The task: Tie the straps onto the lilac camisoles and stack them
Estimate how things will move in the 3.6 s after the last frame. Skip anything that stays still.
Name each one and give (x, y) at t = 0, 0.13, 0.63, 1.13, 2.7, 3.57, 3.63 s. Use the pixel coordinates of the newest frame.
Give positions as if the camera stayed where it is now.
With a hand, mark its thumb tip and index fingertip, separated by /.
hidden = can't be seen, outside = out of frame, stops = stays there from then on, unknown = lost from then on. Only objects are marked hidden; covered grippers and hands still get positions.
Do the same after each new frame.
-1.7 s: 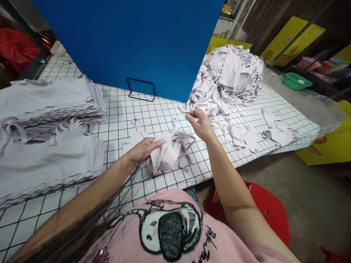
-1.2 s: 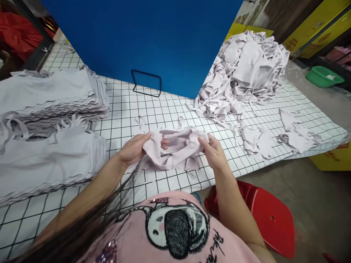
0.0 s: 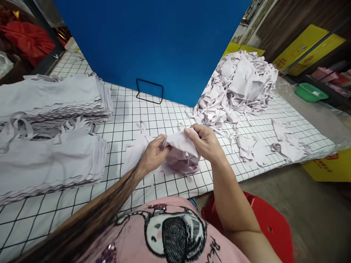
lilac camisole: (181, 152) (178, 152) (176, 153) (186, 153) (204, 130) (175, 124) (169, 126)
left hand: (174, 146)/(173, 147) (171, 141)/(172, 145) (177, 134)/(180, 136) (179, 139)/(177, 141) unknown
right hand: (187, 127)/(192, 138) (198, 122)/(200, 127) (189, 151)/(188, 149) (206, 130)/(202, 137) (269, 114)/(268, 118) (210, 122)/(210, 123) (220, 123)/(220, 124)

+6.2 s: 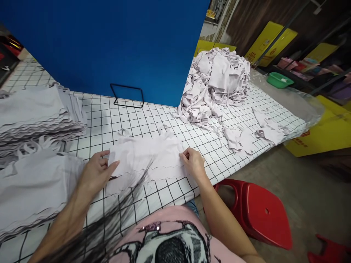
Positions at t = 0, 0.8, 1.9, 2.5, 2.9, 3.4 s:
lilac camisole: (146, 156) (150, 157) (142, 163) (146, 167) (143, 164) (144, 162)
left hand: (121, 161)/(111, 152) (125, 152)/(125, 152) (117, 169)/(116, 169) (116, 175)/(115, 174) (111, 175)/(110, 173) (131, 163)/(130, 151)
right hand: (181, 154)/(185, 158) (186, 148)/(190, 153) (181, 156)/(183, 157) (185, 162)/(186, 164) (183, 164)/(183, 163) (177, 157)/(176, 157)

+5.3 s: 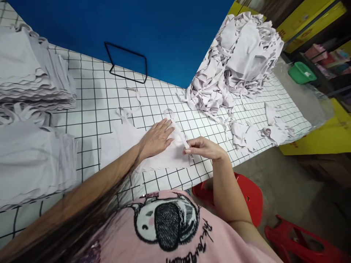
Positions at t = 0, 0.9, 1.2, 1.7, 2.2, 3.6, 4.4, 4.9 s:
thin lilac strap: (178, 133) (172, 124) (171, 122) (168, 125) (168, 126) (167, 127) (170, 114) (171, 113)
left hand: (173, 139)/(174, 129) (175, 134)/(174, 136) (169, 130)/(170, 132) (166, 133)/(167, 136) (165, 136)/(165, 137) (167, 140)/(164, 142) (171, 142)/(172, 126) (175, 146)/(176, 131)
right hand: (185, 152)/(187, 156) (175, 128)/(174, 131) (176, 125)/(176, 120) (169, 134)/(171, 135) (168, 135)/(169, 137) (168, 138)/(169, 140) (164, 105)/(172, 108) (173, 106)/(171, 103)

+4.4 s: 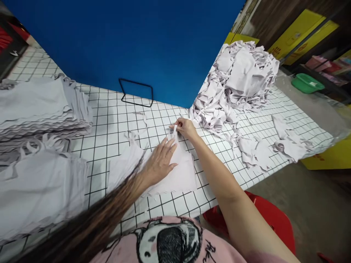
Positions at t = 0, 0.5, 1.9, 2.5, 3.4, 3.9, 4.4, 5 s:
thin lilac strap: (174, 133) (174, 133) (150, 146) stops
thin lilac strap: (143, 116) (143, 116) (132, 161) (146, 165) (143, 167) (137, 165) (136, 159) (130, 152)
left hand: (176, 162)/(177, 146) (180, 166)/(181, 150) (136, 162)/(142, 153) (136, 160)/(141, 150) (144, 166)/(143, 169) (139, 159)/(136, 164) (135, 157)/(137, 159) (130, 158)/(132, 159)
right hand: (169, 126)/(177, 128) (178, 126)/(175, 124) (139, 163)/(135, 160) (146, 156)/(152, 159) (148, 166)/(150, 172) (138, 170)/(144, 172) (133, 155)/(134, 156) (131, 157)/(130, 157)

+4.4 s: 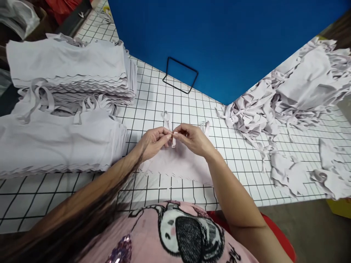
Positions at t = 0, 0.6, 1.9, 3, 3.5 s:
thin lilac strap: (173, 139) (168, 131) (169, 134) (174, 117) (168, 116)
left hand: (175, 137)/(173, 139) (168, 136)/(168, 138) (171, 142)/(168, 144) (173, 144)/(168, 145) (172, 145)/(177, 136)
right hand: (175, 134)/(173, 136) (170, 136)/(168, 135) (173, 139)/(173, 141) (170, 110)/(172, 110) (168, 110)/(169, 110)

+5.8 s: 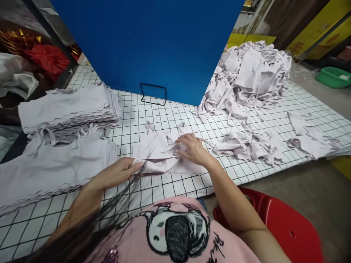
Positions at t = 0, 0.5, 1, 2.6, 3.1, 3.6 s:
lilac camisole: (159, 152) (154, 150) (167, 153) (174, 153) (174, 164) (151, 221)
left hand: (146, 164)/(141, 176) (138, 152)/(142, 149) (132, 141)/(133, 144) (181, 142)/(178, 142) (183, 141)/(178, 142) (170, 195)/(168, 183)
right hand: (178, 151)/(178, 143) (170, 142)/(171, 145) (195, 129)/(196, 134) (192, 140)/(194, 141) (188, 142)/(192, 139) (187, 200)/(187, 187)

